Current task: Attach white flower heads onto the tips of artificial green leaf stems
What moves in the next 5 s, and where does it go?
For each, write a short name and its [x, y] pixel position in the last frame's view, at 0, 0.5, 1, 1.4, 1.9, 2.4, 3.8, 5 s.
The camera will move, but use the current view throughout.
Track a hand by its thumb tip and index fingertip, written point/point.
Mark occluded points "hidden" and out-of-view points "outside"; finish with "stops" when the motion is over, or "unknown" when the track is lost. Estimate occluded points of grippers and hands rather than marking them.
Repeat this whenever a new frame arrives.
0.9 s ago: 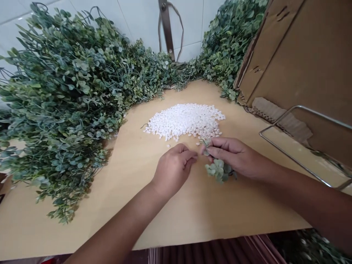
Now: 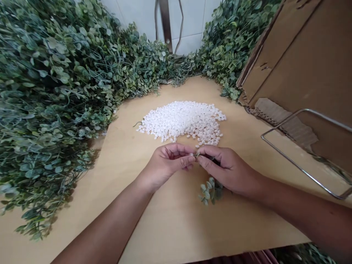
green leaf sprig: [210, 185] [205, 178] [207, 179] [206, 177] [206, 180] [205, 172] [200, 173] [204, 169]
small white flower head: [194, 155] [194, 156] [195, 154] [196, 154] [199, 154] [199, 146] [197, 161] [205, 153]
left hand: [200, 160]/[194, 154] [199, 159]/[194, 156] [200, 156]/[193, 154] [201, 155]/[195, 153] [206, 158]/[196, 155] [195, 153]/[189, 149] [159, 146]/[159, 144] [198, 159]/[194, 154]
right hand: [197, 159]/[195, 168] [198, 159]/[204, 170] [199, 160]/[211, 169] [200, 158]/[212, 168] [200, 159]/[212, 171] [198, 151]/[202, 161] [196, 164]/[204, 176] [199, 158]/[205, 168]

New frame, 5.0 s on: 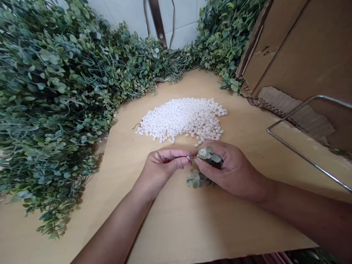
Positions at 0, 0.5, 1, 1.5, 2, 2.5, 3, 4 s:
green leaf sprig: [202, 170] [203, 170] [202, 170] [202, 169] [201, 170] [202, 168] [204, 162] [188, 189]
left hand: [195, 161]/[191, 155] [195, 159]/[190, 155] [197, 160]/[191, 155] [197, 160]/[192, 156] [198, 159]/[193, 158] [201, 162]/[194, 159] [190, 160]/[187, 152] [194, 168]/[196, 167]
right hand: [197, 158]/[204, 168] [199, 158]/[201, 165] [199, 158]/[208, 165] [199, 157]/[209, 164] [197, 158]/[202, 165] [198, 158]/[204, 163] [197, 151]/[201, 156] [198, 158]/[200, 162]

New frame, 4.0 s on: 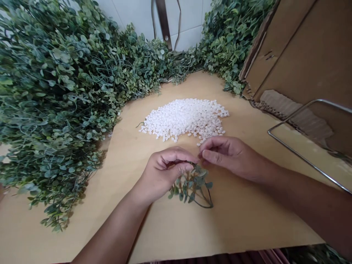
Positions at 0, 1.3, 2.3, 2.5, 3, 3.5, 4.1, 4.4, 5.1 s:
green leaf sprig: [191, 185] [204, 182] [202, 175] [203, 174] stops
left hand: [197, 165]/[200, 164] [200, 159]/[200, 154] [202, 156]/[196, 155] [203, 156]/[196, 155] [202, 155]/[196, 154] [205, 156]/[198, 155] stops
right hand: [202, 155]/[203, 160] [199, 162]/[201, 165] [201, 159]/[202, 163] stops

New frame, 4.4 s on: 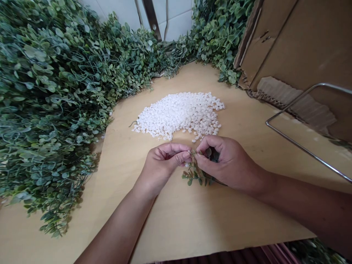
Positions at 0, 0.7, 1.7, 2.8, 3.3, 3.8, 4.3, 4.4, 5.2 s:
green leaf sprig: hidden hidden hidden hidden hidden [69, 136] [81, 140] [78, 142] [111, 113]
tangled green leaf sprigs: hidden hidden hidden hidden hidden [101, 134] [119, 141] [116, 143] [135, 122]
left hand: [197, 154]/[192, 151] [199, 155]/[193, 152] [195, 152]/[193, 151] [196, 159]/[199, 159] unknown
right hand: [196, 158]/[199, 161] [197, 158]/[200, 160] [196, 153]/[198, 158] [157, 164]/[158, 154] [87, 164]/[90, 161] [65, 120]/[85, 125] [74, 115]/[80, 116] [68, 114]/[71, 110] [103, 61]/[109, 57]

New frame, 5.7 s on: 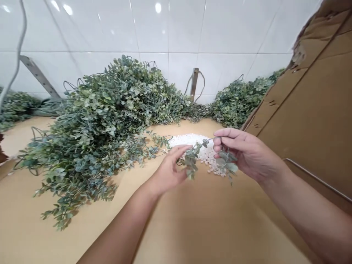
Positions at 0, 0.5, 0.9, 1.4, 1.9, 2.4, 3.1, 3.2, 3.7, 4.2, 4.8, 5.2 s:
green leaf sprig: [220, 156] [245, 163] [259, 214] [271, 232] [240, 215] [231, 206] [226, 203] [227, 202] [221, 202] [204, 200] [201, 193] [200, 192]
green leaf sprig: [186, 158] [175, 151] [179, 165] [181, 168] [169, 160] [155, 157] [147, 146] [148, 148] hidden hidden hidden hidden
left hand: [188, 167]/[193, 150] [184, 156]/[183, 150] [188, 173]/[190, 162] [177, 163]/[178, 158] [143, 146]/[143, 138] [152, 157]/[155, 156] [141, 145]/[141, 147] [143, 144]/[143, 144] [163, 148]/[164, 149] [195, 170]/[191, 165] [194, 173]/[190, 171] [195, 171]/[191, 170]
right hand: [218, 139]/[216, 138] [235, 147]/[232, 146] [259, 206]/[243, 202] [258, 221]/[268, 233] [248, 201]/[240, 203] [220, 195]/[215, 191] [215, 184]/[216, 194] [213, 183]/[216, 193] [207, 183]/[212, 192] [193, 181]/[198, 187] [192, 175]/[190, 183] [193, 175]/[191, 184]

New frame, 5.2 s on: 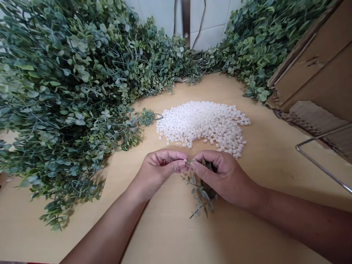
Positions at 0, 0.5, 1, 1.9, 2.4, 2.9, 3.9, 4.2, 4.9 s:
green leaf sprig: [201, 189] [200, 189] [199, 188] [195, 178] [194, 177] [198, 178] [203, 173] stops
small white flower head: [186, 161] [186, 160] [188, 161] [187, 163] [187, 165] [189, 163] [195, 156] stops
left hand: [191, 163]/[187, 160] [191, 163]/[187, 159] [195, 163]/[189, 160] [179, 169]/[185, 173] [168, 147]/[171, 146] [158, 140]/[162, 141] [195, 161]/[191, 157] stops
right hand: [190, 166]/[189, 175] [191, 164]/[193, 175] [192, 164]/[193, 175] [191, 171]/[198, 170] [190, 170]/[201, 181] [187, 168]/[198, 180] [193, 166]/[200, 176] [194, 165]/[202, 176] [195, 165]/[203, 176]

